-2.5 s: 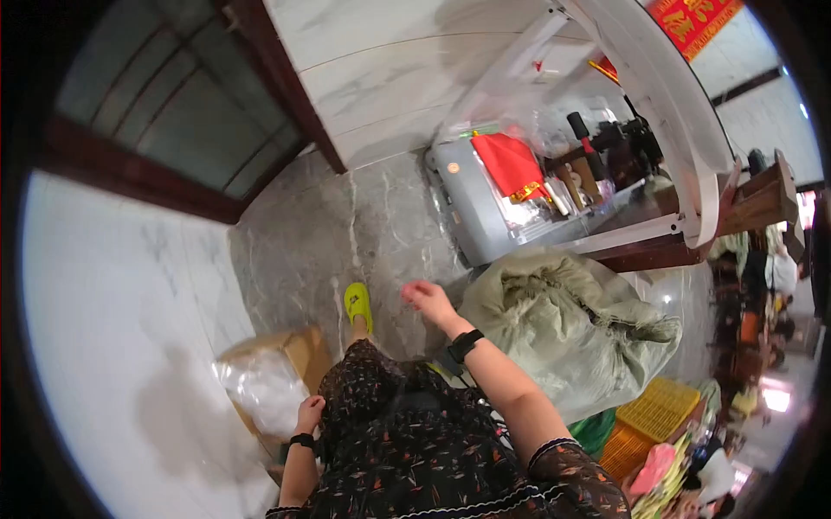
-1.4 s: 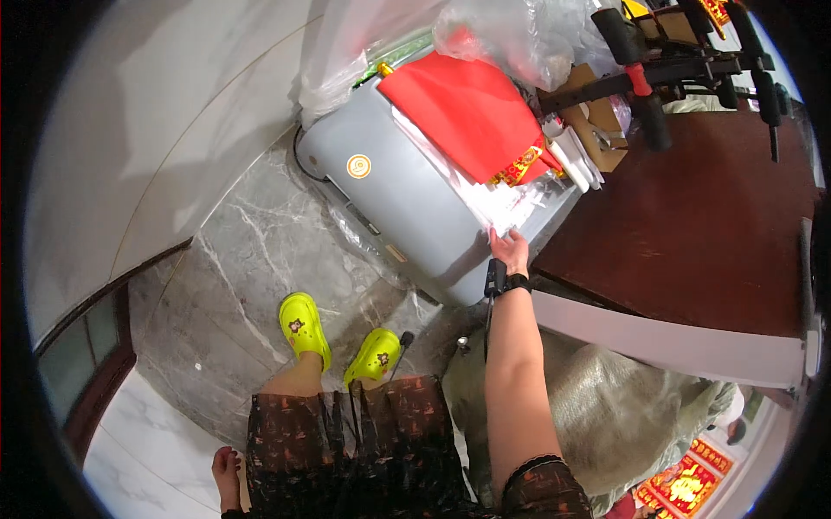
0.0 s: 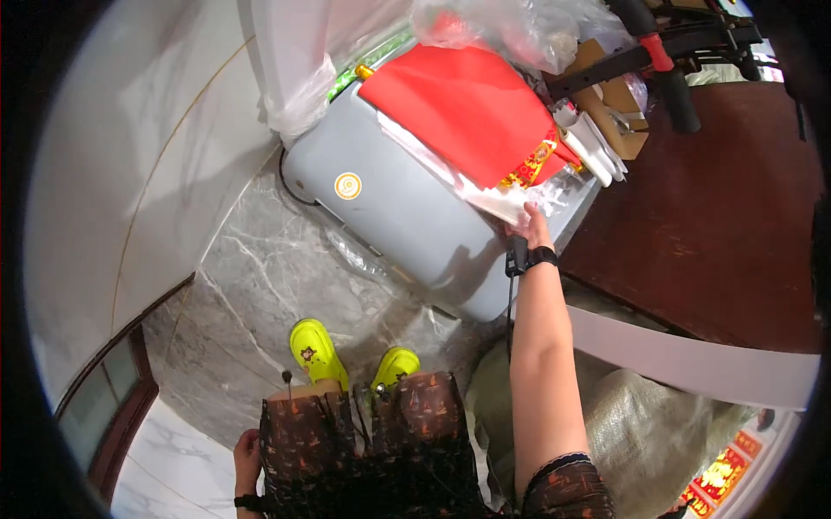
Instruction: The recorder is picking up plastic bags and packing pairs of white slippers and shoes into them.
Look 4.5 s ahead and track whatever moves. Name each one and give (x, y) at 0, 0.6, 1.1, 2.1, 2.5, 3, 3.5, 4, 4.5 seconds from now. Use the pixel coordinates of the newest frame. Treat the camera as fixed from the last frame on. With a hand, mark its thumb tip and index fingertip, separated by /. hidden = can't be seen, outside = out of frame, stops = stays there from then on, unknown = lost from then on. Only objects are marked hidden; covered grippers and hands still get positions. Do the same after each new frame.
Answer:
stack of clear plastic bags with pink seal strips: (461, 186) (458, 185) (455, 183) (460, 155) (464, 174) (426, 222) (424, 267) (375, 319) (289, 435)
left hand: (257, 439)/(259, 435) (258, 433)/(260, 429) (258, 428)/(260, 423) (275, 422)/(273, 413) (358, 260)/(359, 248) (401, 229)/(401, 225) (405, 279)/(403, 266) (383, 385)/(383, 372) outside
right hand: (524, 201)/(518, 202) (527, 193)/(519, 198) (522, 197)/(516, 199) (538, 192)/(537, 190) (503, 212)/(501, 212) (422, 295)/(418, 291) (432, 361)/(415, 351) (423, 460)/(404, 455) outside

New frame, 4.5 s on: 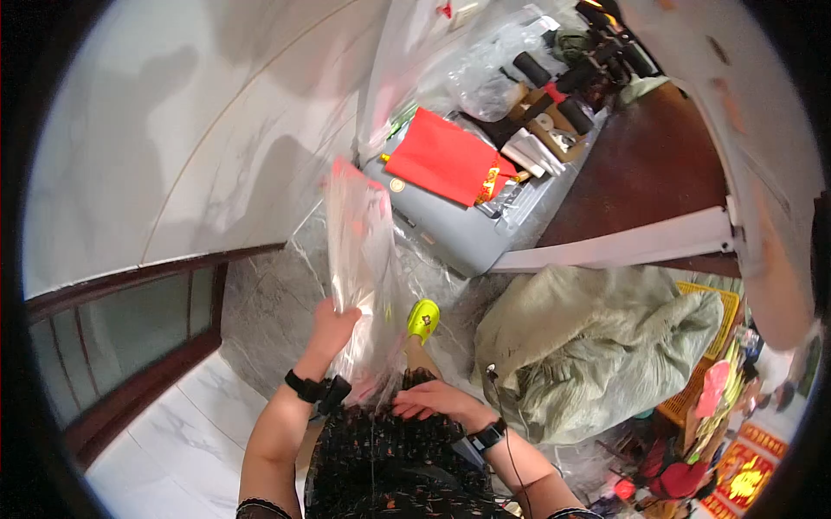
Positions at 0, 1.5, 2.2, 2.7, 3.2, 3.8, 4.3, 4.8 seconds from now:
stack of clear plastic bags with pink seal strips: (364, 272) (648, 490) (731, 406) (783, 322) (785, 257) (783, 247) (787, 259) (781, 273)
left hand: (356, 309)/(355, 301) (649, 508)/(661, 476) (747, 405)/(748, 390) (796, 308)/(792, 309) (793, 229)/(791, 233) (786, 228)/(785, 232) (791, 244)/(789, 247) (787, 268)/(786, 270)
right hand: (405, 384)/(399, 397) (657, 482)/(656, 469) (730, 398)/(730, 391) (778, 327)/(779, 321) (783, 270)/(782, 268) (782, 269)/(780, 266) (787, 278)/(784, 276) (776, 291)/(774, 290)

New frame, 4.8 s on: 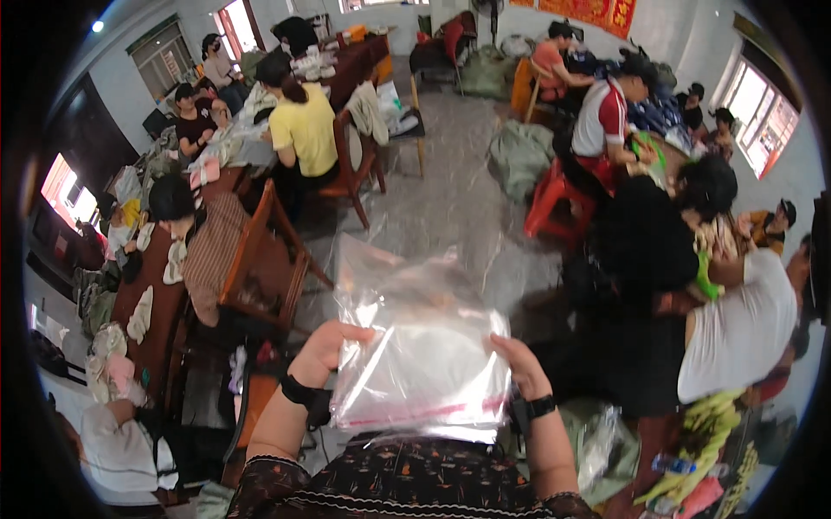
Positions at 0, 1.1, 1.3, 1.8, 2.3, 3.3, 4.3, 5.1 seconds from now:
stack of clear plastic bags with pink seal strips: (418, 357) (462, 83) (457, 68) (424, 44) (385, 28) (358, 45) (380, 37) (348, 55)
left hand: (374, 333)/(385, 331) (438, 72)/(439, 75) (437, 58)/(439, 60) (410, 45)/(411, 47) (373, 29)/(374, 31) (356, 39)/(353, 43) (375, 36)/(373, 40) (342, 55)/(343, 58)
right hand: (494, 340)/(485, 338) (495, 80)/(495, 83) (486, 66)/(485, 69) (439, 38)/(438, 41) (391, 20)/(389, 23) (358, 37)/(356, 44) (379, 33)/(377, 37) (362, 51)/(361, 53)

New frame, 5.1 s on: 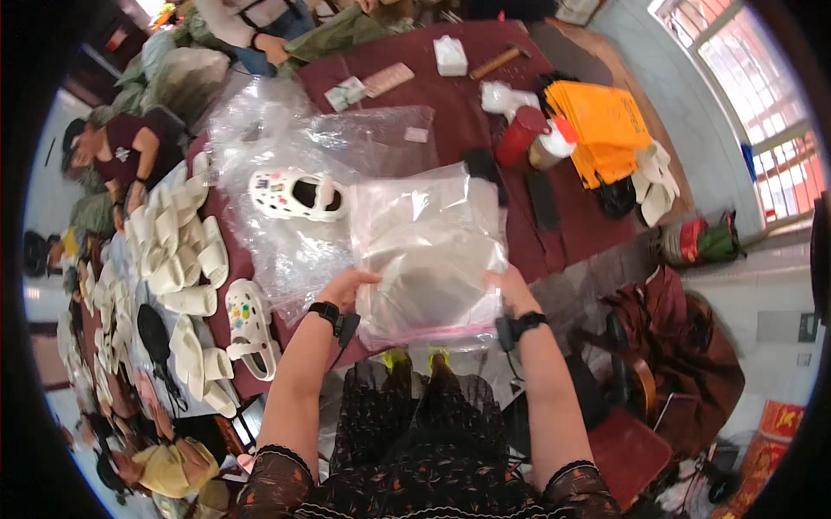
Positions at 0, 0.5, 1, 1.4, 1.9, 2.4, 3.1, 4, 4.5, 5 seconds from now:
stack of clear plastic bags with pink seal strips: (428, 259) (427, 262) (430, 261) (426, 264) (433, 265) (428, 265) (434, 260) (431, 288) (425, 290) (436, 270)
white platform clog with charms: (299, 195) (299, 195) (299, 195) (299, 195) (299, 195) (299, 195) (299, 195) (295, 193) (303, 187) (237, 292)
left hand: (383, 277)/(388, 274) (375, 286)/(371, 276) (376, 288)/(373, 275) (374, 285)/(370, 269) (378, 285)/(373, 269) (377, 284)/(371, 271) (388, 284)/(381, 274) (398, 321)/(379, 303) (408, 317)/(391, 303) (418, 321)/(403, 305)
right hand: (487, 278)/(486, 268) (480, 288)/(495, 273) (479, 322)/(490, 297) (486, 331)/(478, 313) (482, 324)/(480, 322) (479, 321)/(482, 317) (488, 302)/(518, 297) (311, 229)/(303, 213) (315, 216)/(318, 207) (246, 332)/(249, 316)

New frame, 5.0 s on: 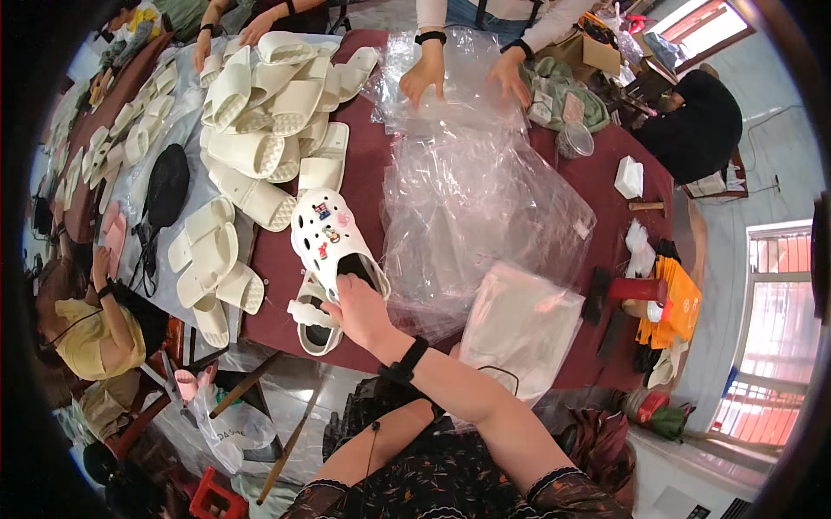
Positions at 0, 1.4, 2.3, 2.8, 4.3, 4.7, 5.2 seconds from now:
stack of clear plastic bags with pink seal strips: (517, 337) (489, 333) (503, 324) (508, 318) (494, 305) (469, 300) (462, 310)
white platform clog with charms: (335, 244) (374, 250) stops
loose pile of crumpled clear plastic bags: (474, 221) (474, 221) (474, 221) (478, 201) (509, 146) (518, 146) (503, 158)
left hand: (474, 368)/(467, 346) (435, 336)/(434, 313) (451, 354)/(441, 331) (453, 353)/(445, 329) (444, 329)/(441, 306) (412, 316)/(408, 295) (409, 331)/(401, 312)
right hand: (329, 303)/(343, 288) (537, 347)/(542, 358) (433, 286)/(435, 248) (426, 313)/(426, 257) (469, 100)/(454, 83) (558, 199)/(581, 182) (510, 169)/(525, 158)

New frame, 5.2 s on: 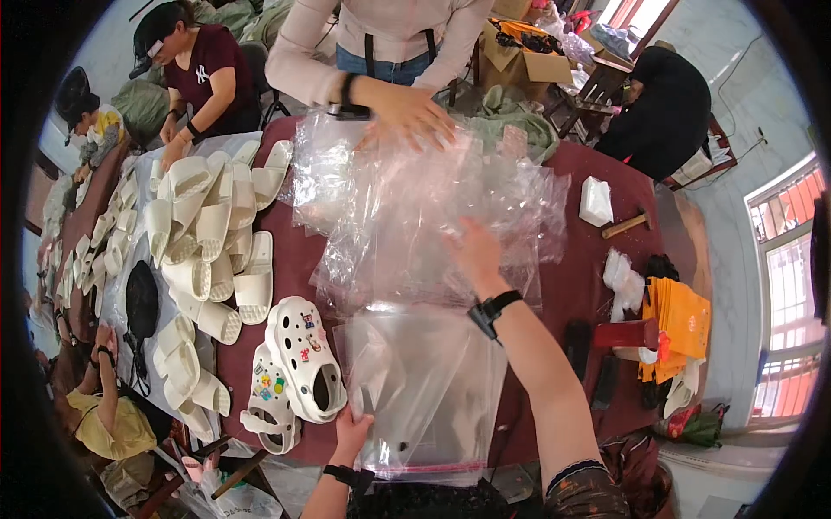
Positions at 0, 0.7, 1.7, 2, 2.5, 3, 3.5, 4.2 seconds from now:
stack of clear plastic bags with pink seal strips: (426, 392) (429, 391) (417, 373) (421, 368) (427, 371) (424, 369) (417, 370) (417, 363)
loose pile of crumpled clear plastic bags: (435, 227) (397, 244) stops
left hand: (371, 419)/(363, 400) (372, 411)/(367, 388) (361, 397)/(345, 373) (360, 394)/(345, 371) (360, 392)/(345, 373) (359, 392)/(343, 372) (357, 394)/(342, 373) (361, 390)/(350, 368)
right hand: (444, 239)/(463, 219) (489, 386)/(515, 377) (472, 426)/(467, 411) (422, 418)/(413, 406) (422, 434)/(402, 425) (437, 397)/(435, 389) (457, 421)/(472, 415) (425, 418)/(432, 389)

